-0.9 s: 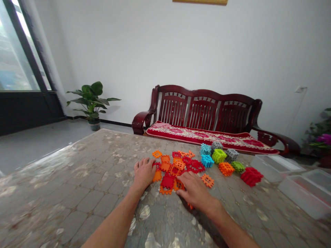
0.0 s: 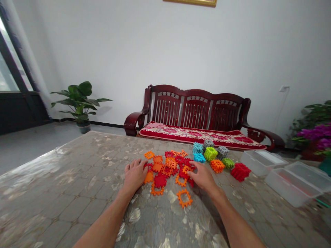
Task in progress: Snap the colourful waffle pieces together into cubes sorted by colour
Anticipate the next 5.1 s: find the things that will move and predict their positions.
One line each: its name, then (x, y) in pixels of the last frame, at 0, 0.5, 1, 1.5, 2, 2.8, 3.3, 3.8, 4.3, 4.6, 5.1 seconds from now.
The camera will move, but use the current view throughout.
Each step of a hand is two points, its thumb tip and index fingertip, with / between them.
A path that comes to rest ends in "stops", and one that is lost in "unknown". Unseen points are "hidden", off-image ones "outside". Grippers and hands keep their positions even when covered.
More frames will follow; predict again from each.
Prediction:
orange perforated waffle tile: (186, 170) (185, 170) (185, 170) (184, 171) (193, 159) (218, 162) stops
orange open-frame waffle tile: (181, 181) (181, 181) (181, 181) (181, 181) (181, 181) (181, 181) (181, 181) (179, 181) (186, 172) stops
right hand: (190, 172)/(189, 163) (189, 177)/(188, 164) (188, 175)/(188, 163) (187, 176)/(186, 165) (196, 165)/(197, 154) (220, 164)/(224, 158) (195, 172)/(192, 169) (183, 185)/(183, 186) (191, 178)/(189, 177) (192, 173)/(192, 170) (189, 176)/(191, 166)

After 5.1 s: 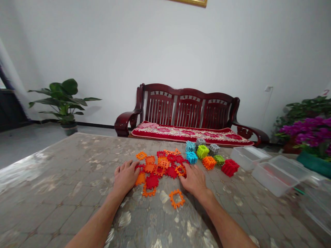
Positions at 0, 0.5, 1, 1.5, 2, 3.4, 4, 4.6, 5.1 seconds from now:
orange open-frame waffle tile: (180, 170) (210, 158) (209, 159) (209, 159) (209, 159) hidden hidden hidden hidden
orange square-frame waffle tile: (177, 199) (177, 199) (177, 199) (176, 198) (179, 184) (194, 156) (210, 159) stops
right hand: (182, 175)/(183, 165) (210, 159)/(211, 155) (209, 158)/(210, 154) (181, 207)/(172, 189) (182, 183)/(182, 178) (194, 160)/(196, 155) (209, 160)/(216, 156) (204, 163)/(217, 153) (205, 164)/(216, 154)

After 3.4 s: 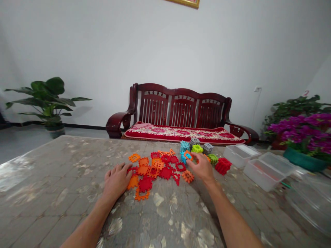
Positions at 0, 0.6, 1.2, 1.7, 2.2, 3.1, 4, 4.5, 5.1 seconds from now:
orange square-frame waffle tile: (189, 156) (204, 158) stops
right hand: (189, 161)/(190, 155) (204, 159)/(210, 155) (199, 163)/(211, 152) (200, 164)/(210, 154) (203, 166)/(212, 155) (194, 169)/(187, 166) (160, 174)/(157, 172) (157, 162)/(155, 159) (154, 166)/(152, 161)

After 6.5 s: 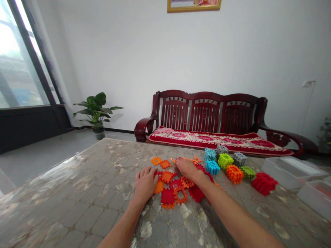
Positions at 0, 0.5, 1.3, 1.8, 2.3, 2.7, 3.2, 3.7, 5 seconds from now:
orange lattice waffle tile: hidden (183, 163) (189, 183) (225, 162) (234, 167) stops
orange slotted waffle tile: (156, 161) (156, 161) (156, 161) (156, 161) (156, 161) (156, 161) (156, 161) (156, 161) (161, 165)
right hand: (179, 165)/(177, 167) (188, 159)/(185, 166) (193, 193)/(191, 177) (225, 167)/(225, 160) (235, 169)/(234, 164) (235, 170)/(235, 167) (236, 170)/(239, 162) (177, 169)/(170, 163) (163, 167)/(161, 162)

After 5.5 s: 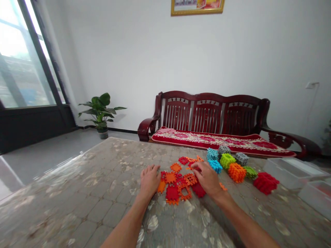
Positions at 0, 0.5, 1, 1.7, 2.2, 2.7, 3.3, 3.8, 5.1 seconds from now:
orange slotted waffle tile: (194, 165) (204, 181) (213, 171) (239, 167) stops
solid orange waffle tile: (176, 167) (176, 167) (176, 167) (176, 167) (176, 167) (176, 167) (176, 167) (186, 166) (203, 187)
right hand: (194, 169)/(190, 169) (205, 186)/(206, 185) (217, 176)/(217, 168) (239, 168)/(246, 161) (213, 176)/(210, 171) (175, 178)/(173, 172) (180, 170)/(172, 162) (191, 167)/(184, 166) (205, 184)/(202, 174)

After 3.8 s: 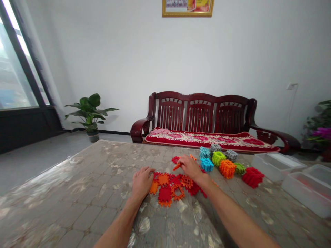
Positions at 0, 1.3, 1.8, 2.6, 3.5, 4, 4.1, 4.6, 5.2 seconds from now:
solid orange waffle tile: (177, 166) (192, 185) (193, 185) (215, 179) (216, 176) stops
right hand: (184, 166)/(177, 166) (197, 183)/(195, 172) (196, 189)/(192, 176) (215, 180)/(217, 174) (215, 180)/(215, 173) (212, 178)/(209, 176) (209, 180)/(206, 178) (202, 177)/(198, 174) (199, 178)/(197, 178)

